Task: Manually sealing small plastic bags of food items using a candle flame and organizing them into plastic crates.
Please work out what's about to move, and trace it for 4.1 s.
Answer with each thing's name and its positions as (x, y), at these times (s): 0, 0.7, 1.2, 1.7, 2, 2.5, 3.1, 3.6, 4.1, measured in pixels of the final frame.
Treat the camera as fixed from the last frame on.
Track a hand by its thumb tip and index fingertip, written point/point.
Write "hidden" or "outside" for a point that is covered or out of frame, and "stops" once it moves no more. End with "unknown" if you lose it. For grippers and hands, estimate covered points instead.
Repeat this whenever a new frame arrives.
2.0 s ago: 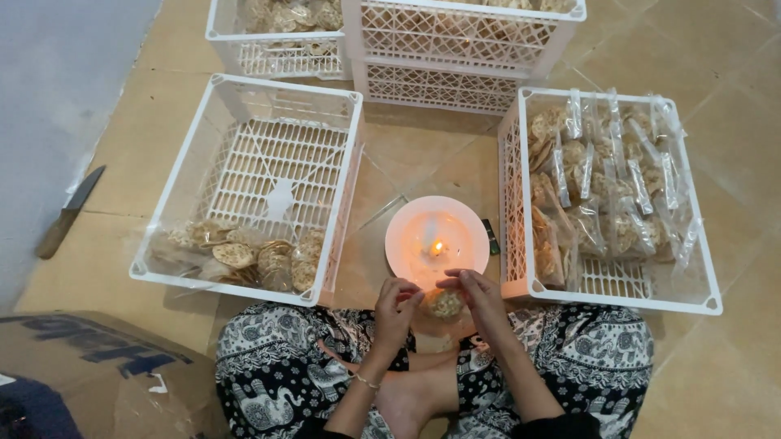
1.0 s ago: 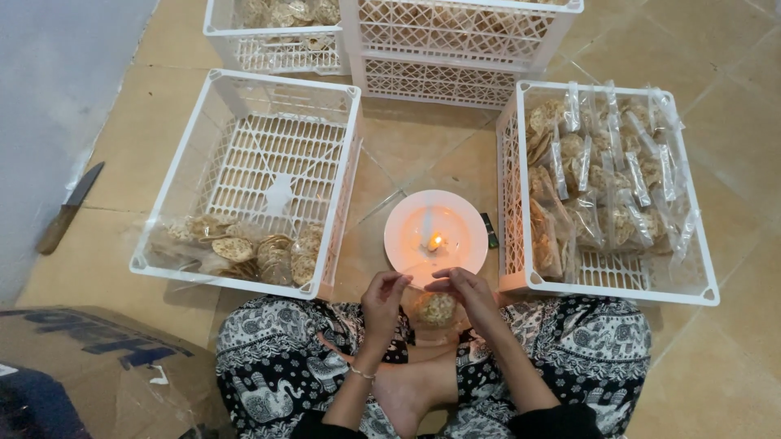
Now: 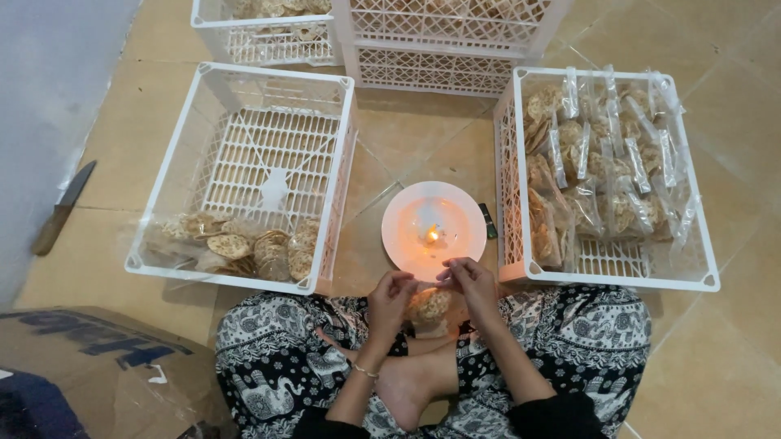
clear plastic bag of round crackers: (428, 304) (431, 300) (428, 299) (424, 294) stops
left hand: (419, 280)/(412, 275) (405, 272)/(402, 273) (405, 270)/(407, 265) (412, 276)/(408, 262) (408, 273)/(406, 272) (411, 271)/(410, 270) (430, 268)/(426, 276) (422, 266)/(423, 275) (435, 273)/(426, 267)
right hand: (453, 261)/(444, 264) (461, 255)/(455, 257) (458, 262)/(456, 250) (446, 271)/(444, 258) (449, 268)/(446, 263) (444, 270)/(443, 262) (442, 268)/(441, 260) (435, 283)/(434, 265) (439, 275)/(435, 273)

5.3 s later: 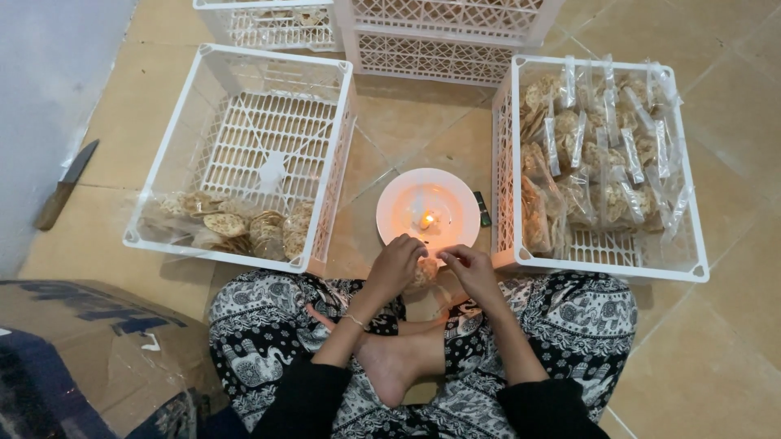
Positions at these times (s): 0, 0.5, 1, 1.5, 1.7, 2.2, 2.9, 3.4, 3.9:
left hand: (425, 248)/(423, 256) (411, 246)/(403, 235) (396, 243)/(396, 245) (393, 242)/(394, 251) (388, 239)/(389, 249) (381, 239)/(385, 249) stops
right hand: (438, 254)/(435, 252) (445, 244)/(442, 246) (447, 242)/(443, 241) (444, 238)/(442, 241) (441, 237)/(438, 241) (433, 235)/(431, 239) stops

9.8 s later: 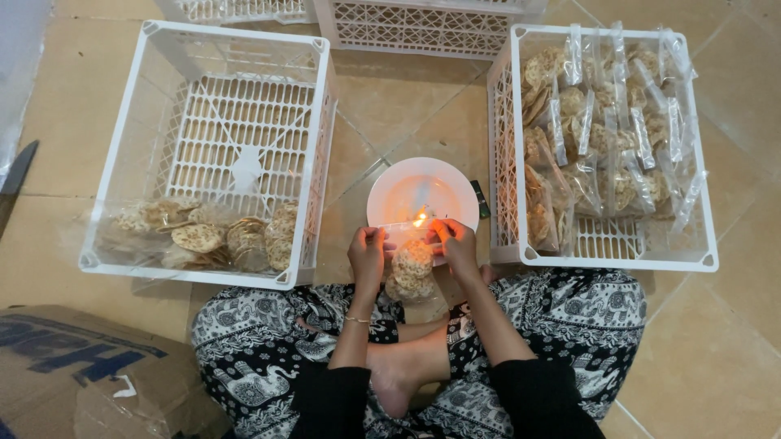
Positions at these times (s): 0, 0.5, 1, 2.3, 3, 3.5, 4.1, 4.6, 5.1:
clear plastic bag of round crackers: (410, 262) (413, 262) (416, 261) (418, 260) (421, 268) stops
left hand: (379, 230)/(383, 236) (382, 229)/(386, 235) (387, 228)/(390, 234) (391, 227)/(394, 231) (395, 234)/(398, 242) stops
right hand: (435, 221)/(429, 226) (439, 220)/(432, 228) (442, 220)/(436, 227) (445, 218)/(439, 226) (450, 224)/(443, 236) stops

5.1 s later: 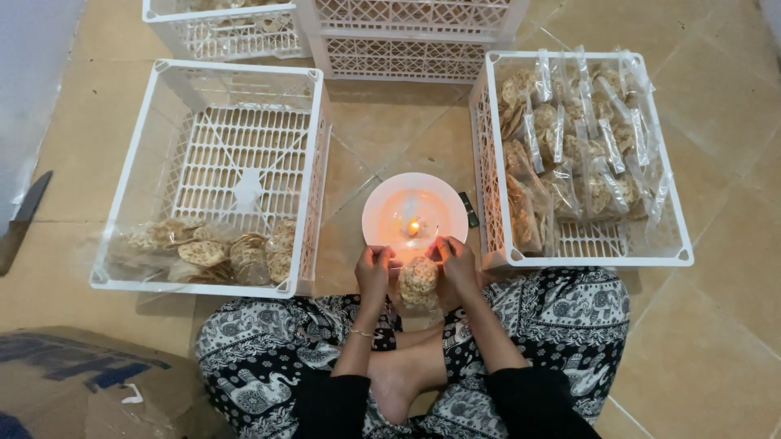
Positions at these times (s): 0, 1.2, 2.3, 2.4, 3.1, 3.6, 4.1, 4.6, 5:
left hand: (389, 248)/(391, 252) (388, 241)/(391, 246) (391, 238)/(394, 243) (392, 239)/(395, 242) (395, 234)/(398, 240) (397, 234)/(400, 239) (397, 242)/(402, 246) (401, 249)/(404, 256) (405, 255)/(406, 261)
right hand: (438, 235)/(431, 246) (441, 231)/(432, 240) (442, 230)/(434, 240) (443, 230)/(434, 240) (446, 230)/(437, 240) (449, 232)/(440, 241) (451, 234)/(443, 243) (435, 246)/(437, 247) (428, 256)/(431, 245)

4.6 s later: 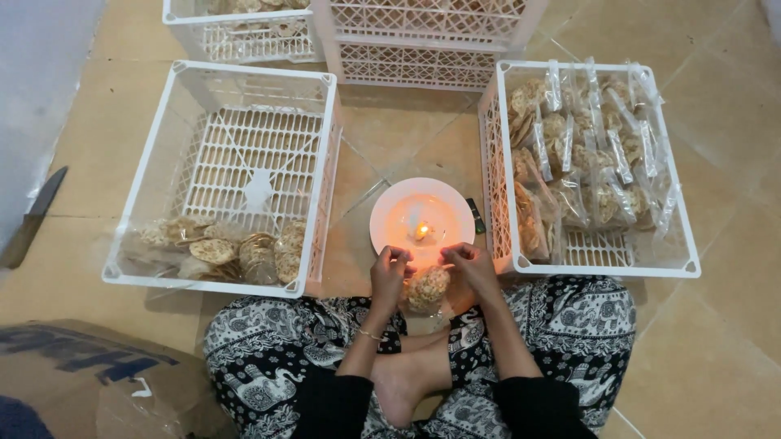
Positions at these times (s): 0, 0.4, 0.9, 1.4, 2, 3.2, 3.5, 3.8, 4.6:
left hand: (406, 251)/(409, 258) (410, 257)/(411, 263) (414, 259)/(413, 265) (409, 256)/(411, 262) (405, 247)/(407, 254) (405, 240)/(408, 246) (406, 241)/(409, 245) stops
right hand: (440, 250)/(441, 250) (433, 259)/(436, 248) (428, 263)/(430, 248) (433, 262)/(432, 251) (449, 241)/(443, 249) (450, 238)/(444, 245) (451, 238)/(445, 246) (452, 239)/(446, 247) (457, 241)/(451, 249)

